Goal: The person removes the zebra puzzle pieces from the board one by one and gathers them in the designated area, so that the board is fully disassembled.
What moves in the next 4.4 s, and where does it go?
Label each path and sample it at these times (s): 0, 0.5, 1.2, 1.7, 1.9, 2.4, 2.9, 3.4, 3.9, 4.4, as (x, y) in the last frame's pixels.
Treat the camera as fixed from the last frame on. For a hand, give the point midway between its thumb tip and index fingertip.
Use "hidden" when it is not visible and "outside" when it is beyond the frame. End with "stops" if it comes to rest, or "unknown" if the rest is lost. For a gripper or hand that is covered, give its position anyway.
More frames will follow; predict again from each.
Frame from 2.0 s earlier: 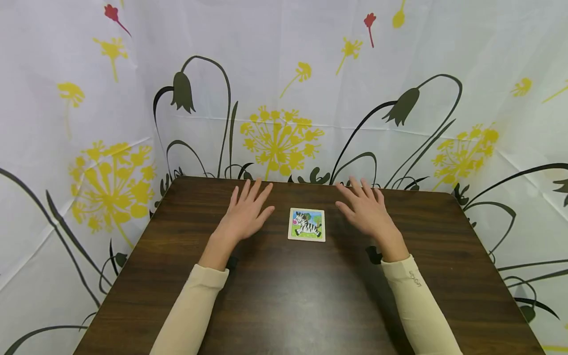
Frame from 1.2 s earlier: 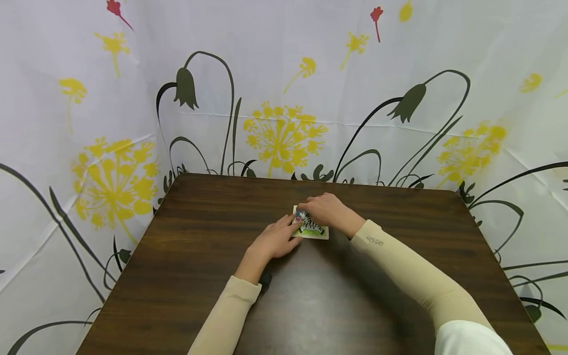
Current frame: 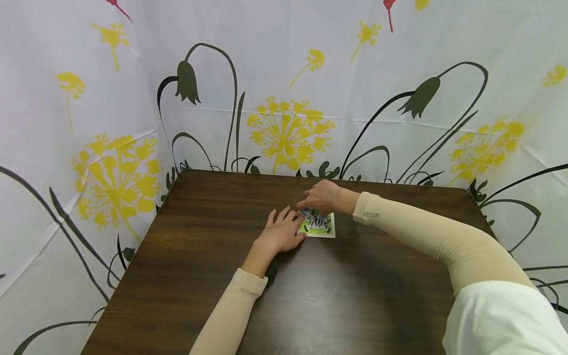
blue corner puzzle piece with zebra mane: (306, 212) (306, 211) (308, 208) (309, 208) (311, 207) (323, 200) (343, 206) (343, 208) (343, 209) hidden
right hand: (299, 214) (300, 213) (294, 210) (295, 210) (296, 209) (311, 202) (331, 206) (331, 209) (330, 207) (306, 213)

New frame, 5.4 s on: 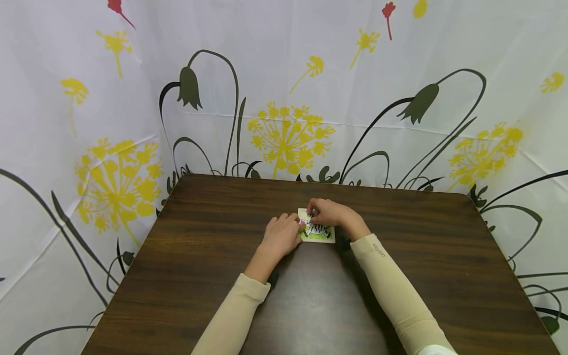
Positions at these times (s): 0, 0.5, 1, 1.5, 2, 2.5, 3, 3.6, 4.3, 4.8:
puzzle piece with sky and tree: (314, 214) (314, 213) (315, 210) (317, 209) (332, 202) (350, 203) (359, 213) stops
right hand: (298, 217) (299, 216) (300, 212) (302, 209) (318, 202) (336, 204) (342, 213) (342, 214) (333, 209) (309, 220)

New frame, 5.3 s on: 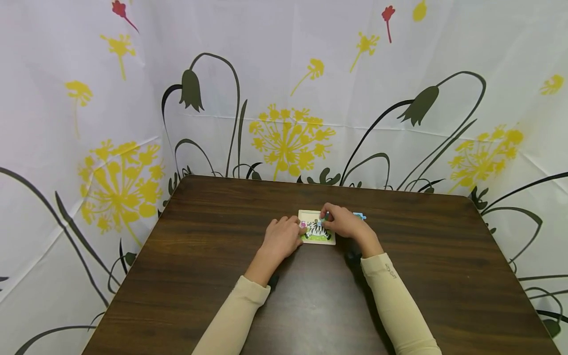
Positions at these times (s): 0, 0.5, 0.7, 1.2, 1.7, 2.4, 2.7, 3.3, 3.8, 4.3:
blue and green corner puzzle piece: (327, 217) (329, 213) (334, 208) (354, 202) (374, 214) stops
right hand: (310, 221) (312, 215) (315, 210) (339, 201) (356, 213) (355, 216) (356, 215) (333, 208) (294, 224) (290, 223)

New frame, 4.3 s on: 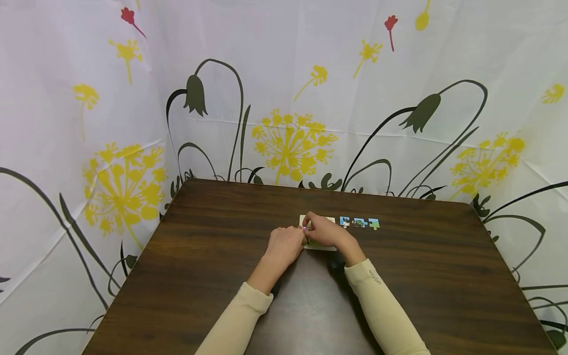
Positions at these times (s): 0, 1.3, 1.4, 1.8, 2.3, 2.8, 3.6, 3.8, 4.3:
puzzle piece with pink zebra nose: (306, 229) (306, 229) (306, 229) (310, 224) (343, 224) (345, 233) stops
right hand: (292, 227) (294, 227) (293, 227) (295, 224) (326, 228) (336, 231) (333, 227) (321, 226) (305, 231)

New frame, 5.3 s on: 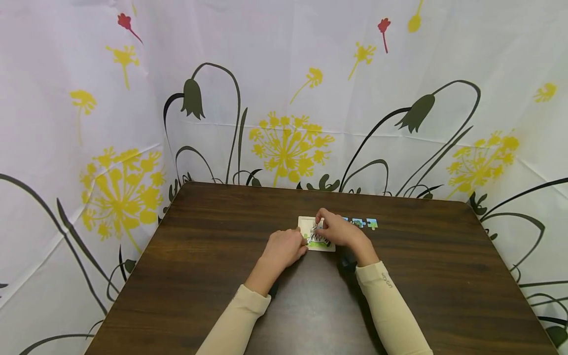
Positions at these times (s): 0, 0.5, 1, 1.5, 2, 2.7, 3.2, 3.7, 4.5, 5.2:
puzzle piece with zebra stripes: (318, 232) (322, 233) (337, 228) (359, 235) stops
puzzle piece with zebra rump: (326, 233) (326, 233) (326, 233) (326, 233) (326, 233) (326, 233) (325, 232) (326, 231) (327, 228) (365, 229)
right hand: (304, 226) (310, 226) (327, 221) (349, 227) (349, 226) (347, 221) (315, 229) (310, 233) (312, 229) (353, 230)

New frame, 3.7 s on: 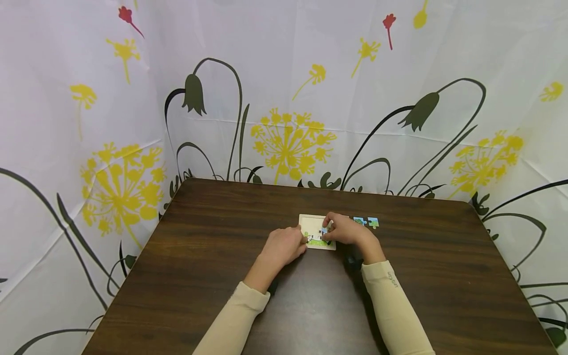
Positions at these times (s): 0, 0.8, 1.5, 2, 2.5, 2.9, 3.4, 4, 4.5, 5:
puzzle piece with zebra rump: (327, 230) (328, 227) (366, 228) (374, 233) stops
right hand: (311, 231) (313, 228) (354, 229) (362, 234) (368, 232) (369, 230) (369, 229) (341, 221) (297, 237) (296, 237)

